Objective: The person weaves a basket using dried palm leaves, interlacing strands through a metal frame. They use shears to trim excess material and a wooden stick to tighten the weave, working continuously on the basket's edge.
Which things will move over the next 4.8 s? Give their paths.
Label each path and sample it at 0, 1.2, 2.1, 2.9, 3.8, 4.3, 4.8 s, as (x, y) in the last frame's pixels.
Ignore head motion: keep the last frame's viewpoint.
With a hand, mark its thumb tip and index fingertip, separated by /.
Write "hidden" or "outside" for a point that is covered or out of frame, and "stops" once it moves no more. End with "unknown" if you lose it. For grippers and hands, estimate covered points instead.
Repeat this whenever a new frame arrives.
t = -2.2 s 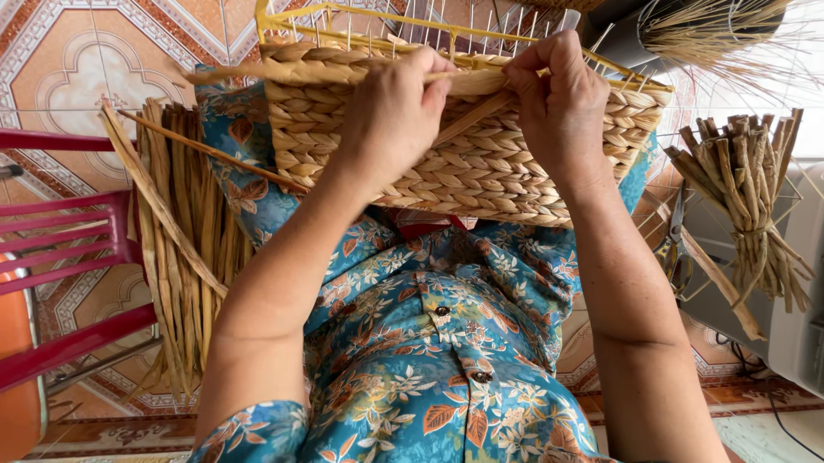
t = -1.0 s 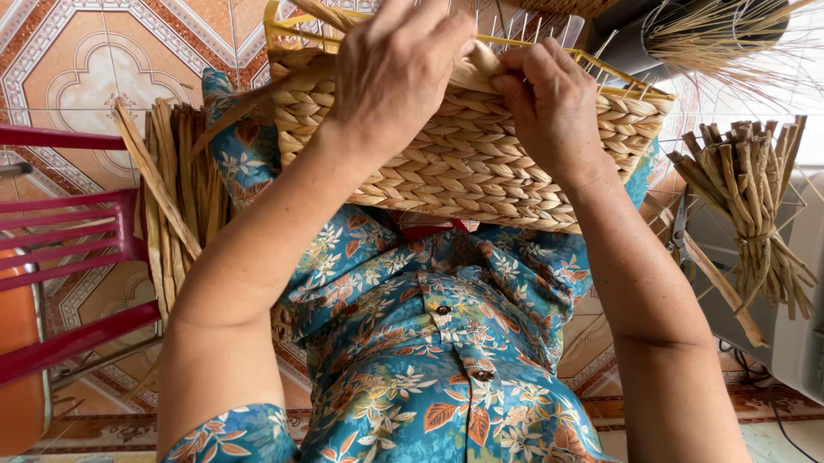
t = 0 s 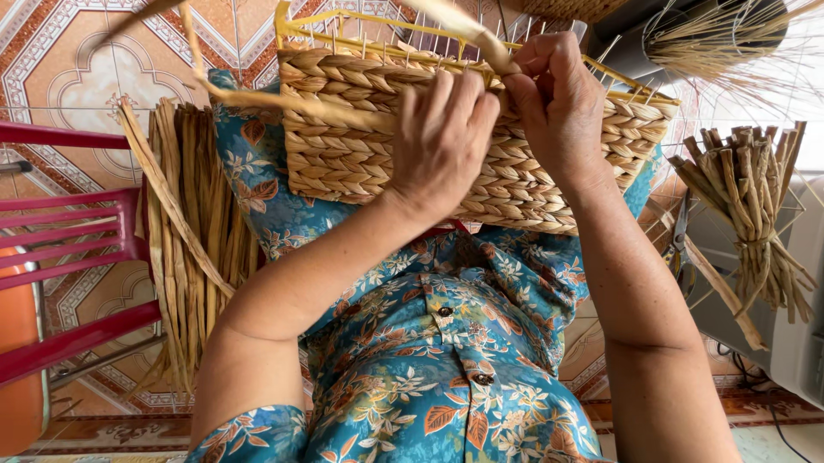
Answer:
long dried palm leaf strand: (444, 18) (364, 75) (355, 54) (458, 120) (483, 85) (372, 131) (251, 145)
long dried palm leaf strand: (296, 105) (329, 196) stops
left hand: (485, 105)/(476, 104) (509, 118)/(509, 102) (519, 127)/(519, 99) (509, 104)/(509, 80) (471, 98)/(472, 91) (278, 145)/(276, 130) (400, 185)/(375, 85)
right hand: (514, 71)/(530, 61) (511, 74)/(497, 75) (514, 82)/(499, 76) (516, 81)/(493, 72) (507, 62)/(493, 58) (503, 78)/(489, 63) (602, 8)/(599, 3)

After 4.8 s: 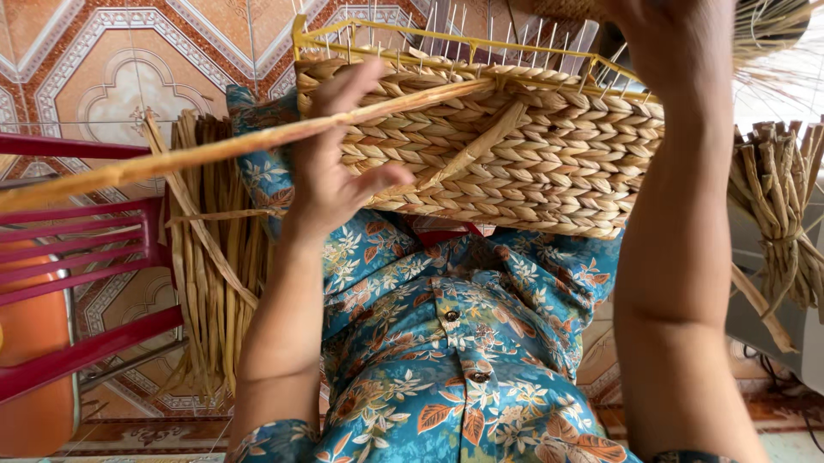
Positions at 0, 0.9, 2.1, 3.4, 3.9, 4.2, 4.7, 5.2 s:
woven basket with yellow metal frame: (479, 139) (479, 139) (502, 148) (508, 146) (502, 144) (502, 144) (495, 143) (496, 140)
long dried palm leaf strand: (257, 140) (279, 123) (348, 137) (356, 23) (356, 127) (327, 129) (320, 138) (297, 135)
long dried palm leaf strand: (386, 193) (386, 193) (379, 242) (350, 161) (455, 158) (413, 200) (330, 184) (252, 144)
left hand: (400, 176)/(373, 81) (325, 95)/(330, 92) (511, 163)/(492, 128) (501, 94)/(493, 95) (457, 116)/(432, 78) (427, 114)/(416, 121) (457, 109)/(482, 78) (444, 78)/(442, 89)
right hand: outside (651, 73)/(663, 54) (681, 155)/(670, 136) (528, 81)/(531, 82) (502, 95)/(504, 81) (492, 89)/(507, 91) (516, 70)/(515, 67) (478, 79)/(480, 76)

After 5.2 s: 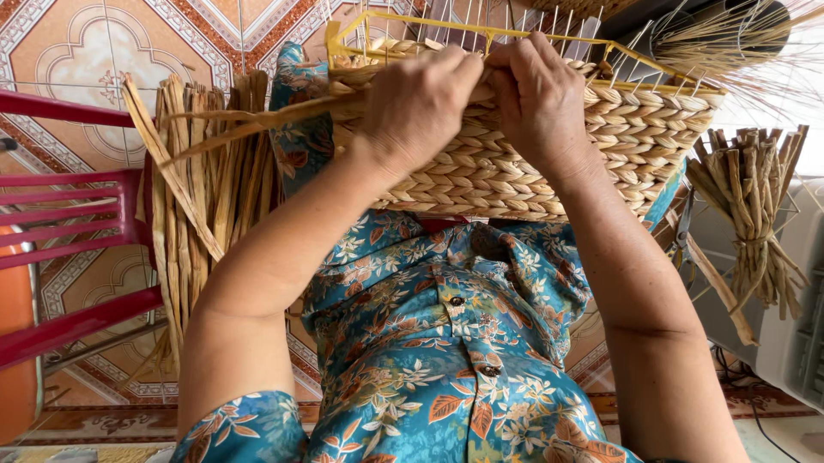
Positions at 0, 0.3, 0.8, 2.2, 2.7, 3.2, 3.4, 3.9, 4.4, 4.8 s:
long dried palm leaf strand: (303, 112) (481, 64) (478, 27) (287, 117) (412, 39) (276, 40) (262, 61) (289, 122) (289, 139) (285, 138)
long dried palm leaf strand: (264, 117) (305, 117) (322, 158) (256, 120) (253, 139) (306, 142) (303, 138) (413, 130) (412, 131) (410, 136)
left hand: (463, 65)/(459, 77) (477, 65)/(459, 51) (487, 85)/(488, 79) (432, 70)/(431, 77) (406, 31)/(417, 24) (458, 77)/(452, 76) (454, 84)/(449, 84) (427, 81)/(405, 68) (410, 82)/(389, 92) (404, 85)/(382, 98)
right hand: (497, 69)/(500, 67) (508, 64)/(515, 68) (515, 66)/(520, 65) (476, 84)/(477, 76) (478, 76)/(489, 70) (491, 59)/(494, 62) (475, 56)/(480, 57) (471, 79)/(475, 72) (464, 79)/(473, 71) (466, 72)/(475, 73)

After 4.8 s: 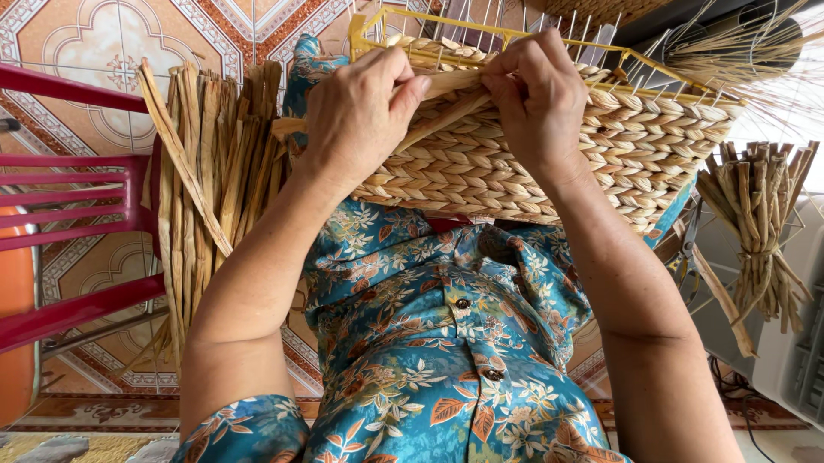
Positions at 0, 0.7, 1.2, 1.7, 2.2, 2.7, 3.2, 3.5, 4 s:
long dried palm leaf strand: (299, 126) (439, 77) (448, 29) (411, 58) (415, 94) (287, 115) (305, 145) (263, 75) (324, 104)
long dried palm leaf strand: (425, 131) (426, 92) (330, 141) (331, 138) (268, 194) (230, 109) (310, 48) (277, 57) (220, 74)
left hand: (422, 79)/(399, 91) (428, 72)/(416, 72) (456, 66)/(449, 59) (456, 85)/(455, 67) (402, 90)/(388, 87) (418, 81)/(416, 72) (418, 60)/(421, 60) (439, 90)/(426, 72) (445, 80)/(441, 60)
right hand: (486, 69)/(496, 70) (473, 77)/(474, 62) (479, 62)/(488, 58) (468, 62)/(466, 61) (469, 64)/(485, 66) (463, 71)/(463, 61) (456, 68)/(458, 64) (463, 57)/(467, 55) (465, 55)/(469, 52)

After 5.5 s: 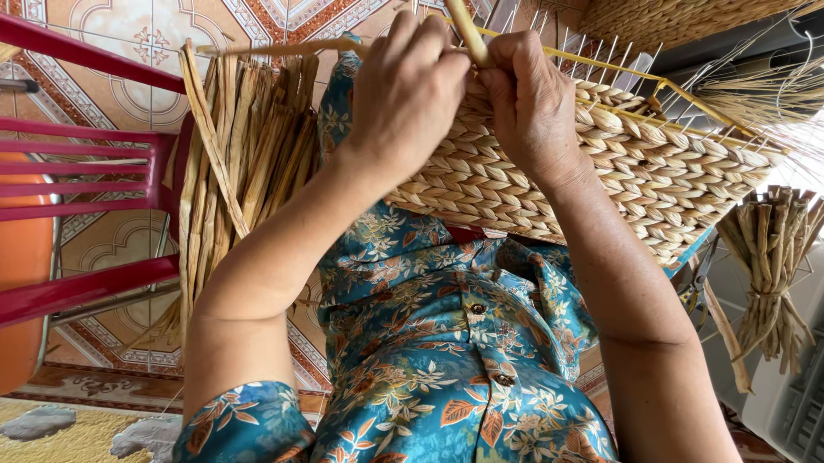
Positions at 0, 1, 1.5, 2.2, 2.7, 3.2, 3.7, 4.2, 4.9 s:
woven basket with yellow metal frame: (569, 154) (569, 156) (568, 145) (565, 154) (561, 158) (556, 160) (555, 157) (549, 147) (560, 142)
long dried palm leaf strand: (463, 26) (315, 44) (414, 49) (307, 85) (383, 74) (406, 80) (391, 33) (380, 26) (354, 78)
long dried palm leaf strand: (315, 46) (422, 107) (209, 42) (227, 69) (347, 118) (380, 114) (407, 112) (359, 112) (392, 86)
left hand: (482, 63)/(466, 59) (410, 86)/(396, 60) (420, 61)/(390, 58) (434, 74)/(421, 57) (371, 62)/(364, 56) (395, 70)/(367, 56) (419, 117)/(405, 107) (417, 63)/(414, 47) (419, 73)/(413, 58)
right hand: (490, 64)/(498, 58) (479, 64)/(489, 64) (459, 61)/(464, 54) (457, 49)/(455, 54) (455, 63)/(464, 65) (434, 67)/(435, 62) (441, 72)/(444, 63) (438, 82)/(441, 79) (441, 54)/(433, 48)

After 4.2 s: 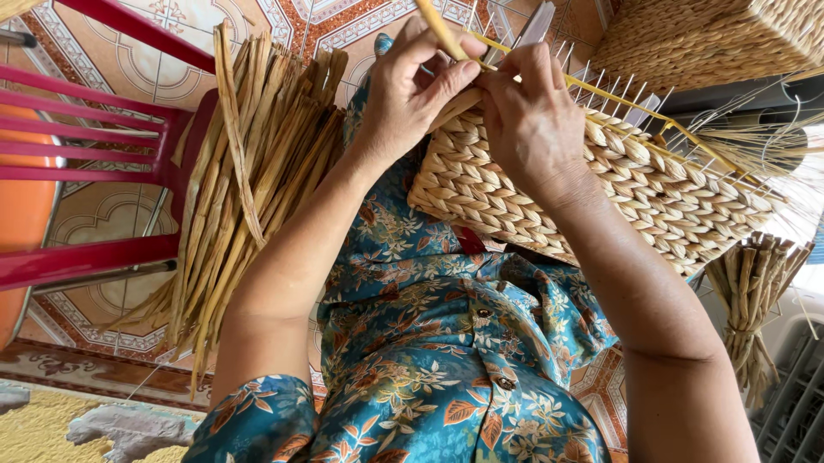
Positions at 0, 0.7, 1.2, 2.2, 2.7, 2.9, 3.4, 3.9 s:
woven basket with yellow metal frame: (590, 167) (595, 164) (596, 173) (595, 172) (592, 173) (595, 175) (597, 171) (620, 177)
long dried palm leaf strand: (440, 28) (401, 75) (470, 70) (466, 68) (388, 51) (313, 44) (310, 18) outside
long dried palm leaf strand: (451, 109) (482, 88) (509, 90) (442, 126) (442, 126) (442, 126) (442, 126) hidden
left hand: (472, 69)/(472, 54) (471, 79)/(468, 64) (471, 79)/(468, 63) (449, 80)/(453, 66) (335, 43)/(351, 39) (179, 12)/(198, 7) (425, 50)/(440, 54) (499, 76)/(489, 16)
right hand: (486, 91)/(490, 88) (487, 64)/(479, 57) (500, 71)/(479, 62) (515, 62)/(499, 52) (490, 73)/(481, 57) (492, 62)/(484, 53) (586, 77)/(592, 58) (516, 172)/(541, 123)

